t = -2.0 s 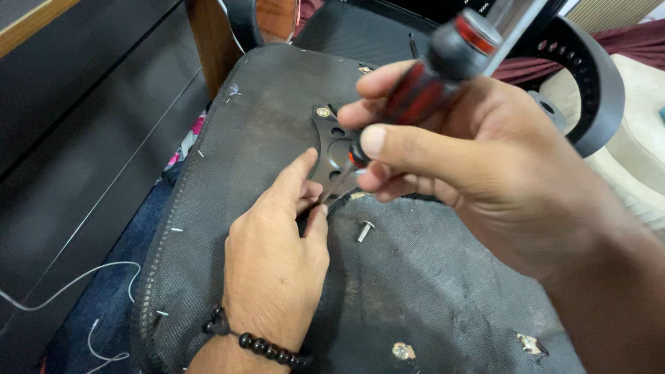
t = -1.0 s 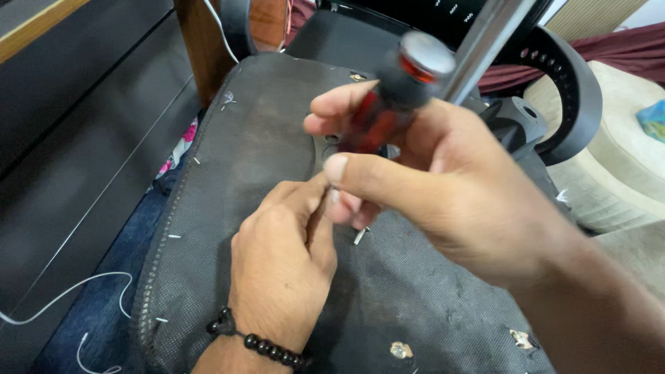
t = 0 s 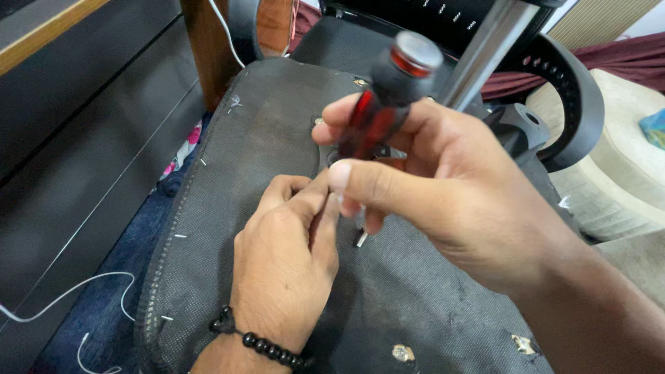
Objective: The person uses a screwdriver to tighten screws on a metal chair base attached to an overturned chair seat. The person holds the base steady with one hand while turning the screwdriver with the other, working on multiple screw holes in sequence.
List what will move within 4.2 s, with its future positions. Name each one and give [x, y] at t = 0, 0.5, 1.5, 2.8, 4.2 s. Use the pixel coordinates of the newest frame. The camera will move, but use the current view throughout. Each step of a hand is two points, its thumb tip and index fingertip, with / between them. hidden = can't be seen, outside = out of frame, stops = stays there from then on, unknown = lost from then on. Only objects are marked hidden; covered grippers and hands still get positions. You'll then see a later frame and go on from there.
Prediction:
red and black screwdriver: [369, 125] [384, 137] [388, 132] [375, 131] [389, 131]
left hand: [334, 201]/[333, 190] [351, 226]/[324, 200] [351, 193]/[335, 189] [345, 192]/[332, 201] [349, 192]/[337, 194]
right hand: [336, 171]/[321, 131] [333, 163]/[333, 148] [345, 155]/[346, 142] [348, 165]/[328, 128] [332, 145]/[349, 150]

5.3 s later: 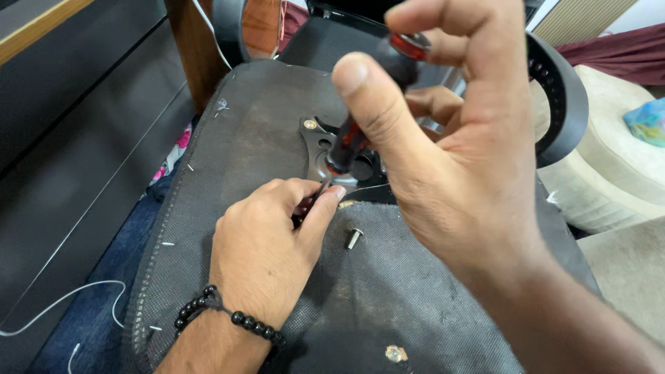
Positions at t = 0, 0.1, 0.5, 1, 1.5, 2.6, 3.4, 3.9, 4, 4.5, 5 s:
red and black screwdriver: [356, 133] [363, 137] [359, 138] [359, 135] [342, 145] [354, 128] [348, 137] [351, 130] [352, 135] [365, 142] [350, 136]
left hand: [337, 190]/[320, 190] [338, 193]/[321, 192] [338, 194]/[334, 165] [343, 187]/[333, 190] [333, 191]/[321, 200] [339, 186]/[328, 193] [338, 190]/[326, 194] [338, 186]/[324, 196] [344, 184]/[330, 190] [346, 188]/[330, 197] [338, 185]/[317, 179]
right hand: [364, 74]/[404, 17] [371, 80]/[417, 20] [354, 54]/[416, 33] [378, 58]/[423, 54] [369, 82]/[400, 83] [402, 67]/[388, 31] [374, 68]/[383, 43] [396, 72]/[403, 57] [364, 83]/[409, 52] [367, 53]/[425, 33] [359, 78]/[405, 42]

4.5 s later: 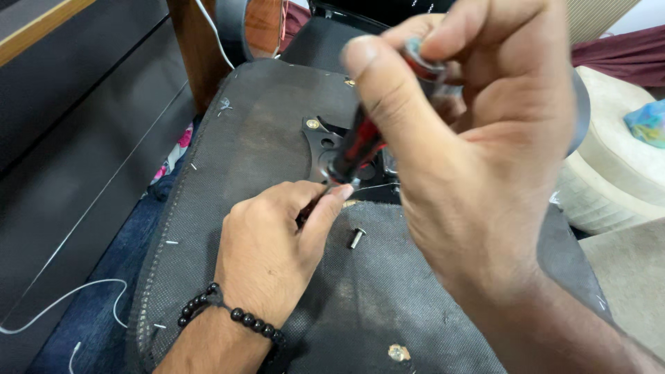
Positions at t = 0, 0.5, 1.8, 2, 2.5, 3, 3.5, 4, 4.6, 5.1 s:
red and black screwdriver: [365, 137] [350, 132] [360, 125] [389, 138] [346, 125] [326, 165] [366, 135] [321, 144] [355, 155] [388, 144]
left hand: [346, 185]/[329, 194] [338, 181]/[318, 176] [340, 190]/[331, 180] [354, 200]/[344, 160] [348, 183]/[321, 191] [352, 197]/[334, 183] [357, 187]/[345, 168] [343, 166]/[300, 169] [361, 194]/[353, 151] [370, 191]/[347, 177]
right hand: [368, 48]/[425, 29] [359, 74]/[405, 38] outside/[346, 67] [433, 24]/[405, 87] outside/[353, 16] outside/[306, 86] outside/[310, 61] [299, 39]/[319, 37] [425, 83]/[339, 57] outside/[409, 96]

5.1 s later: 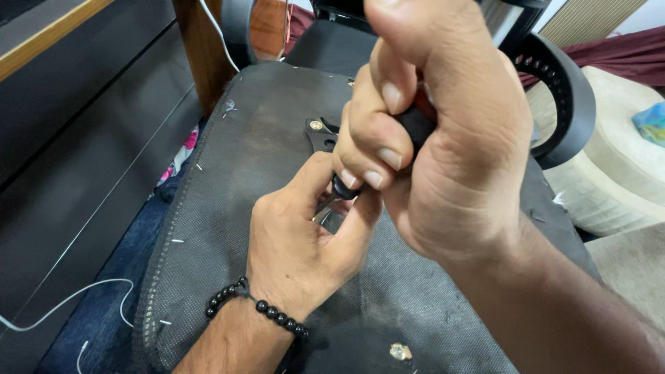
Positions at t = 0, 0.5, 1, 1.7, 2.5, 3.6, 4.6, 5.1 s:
red and black screwdriver: [390, 145] [389, 151] [371, 138] [344, 131] [363, 121] [371, 127] [370, 123] [385, 131]
left hand: [373, 192]/[351, 179] [384, 190]/[369, 173] [368, 179]/[357, 156] [366, 170]/[347, 205] [363, 166]/[343, 205] [265, 102]/[329, 105] [389, 137]/[338, 119] [387, 173]/[380, 130]
right hand: [422, 8]/[410, 100] [411, 12]/[413, 94] [414, 14]/[391, 116] [337, 39]/[349, 101] [445, 34]/[393, 49] outside/[398, 68] [373, 58]/[367, 31] [440, 90]/[403, 30]

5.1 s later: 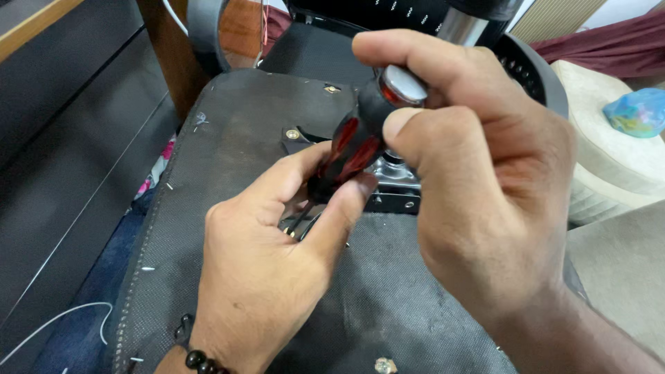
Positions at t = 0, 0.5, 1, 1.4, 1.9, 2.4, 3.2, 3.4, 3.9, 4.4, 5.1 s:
red and black screwdriver: [351, 149] [332, 150] [345, 145] [350, 160] [345, 152] [337, 157] [363, 137] [324, 134] [347, 130] [341, 140] [347, 146]
left hand: [358, 191]/[349, 145] [347, 208]/[307, 203] [305, 230]/[296, 226] [309, 234]/[291, 221] [304, 232]/[291, 218] [306, 228]/[293, 217] [302, 224]/[301, 210] [297, 227]/[294, 214] [306, 225]/[293, 197] [301, 229]/[297, 207] [303, 229]/[293, 220]
right hand: [403, 107]/[360, 44] [367, 84]/[358, 18] [390, 98]/[370, 47] [374, 104]/[405, 62] [347, 85]/[374, 21] [271, 187]/[285, 147] [310, 163]/[305, 138] [307, 175]/[299, 154] [332, 168]/[315, 121] [320, 187]/[305, 150] [300, 182]/[318, 171]

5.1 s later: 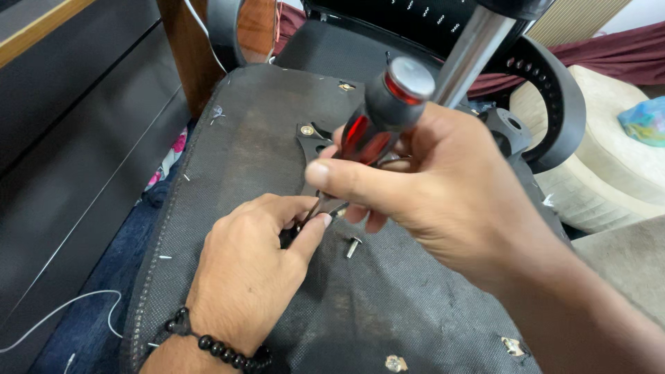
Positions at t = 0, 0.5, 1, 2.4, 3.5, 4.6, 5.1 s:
red and black screwdriver: [367, 140] [359, 146] [382, 141] [370, 141] [371, 133] [374, 125] [384, 136]
left hand: [316, 223]/[306, 214] [318, 218]/[313, 210] [322, 221]/[318, 209] [304, 217]/[319, 191] [261, 142]/[244, 184] [305, 225]/[303, 210] [315, 225]/[314, 210]
right hand: [321, 174]/[336, 165] [325, 185]/[332, 159] [347, 178]/[337, 144] [347, 181]/[325, 148] [350, 174]/[334, 137] [347, 164]/[342, 122] [334, 170]/[325, 126]

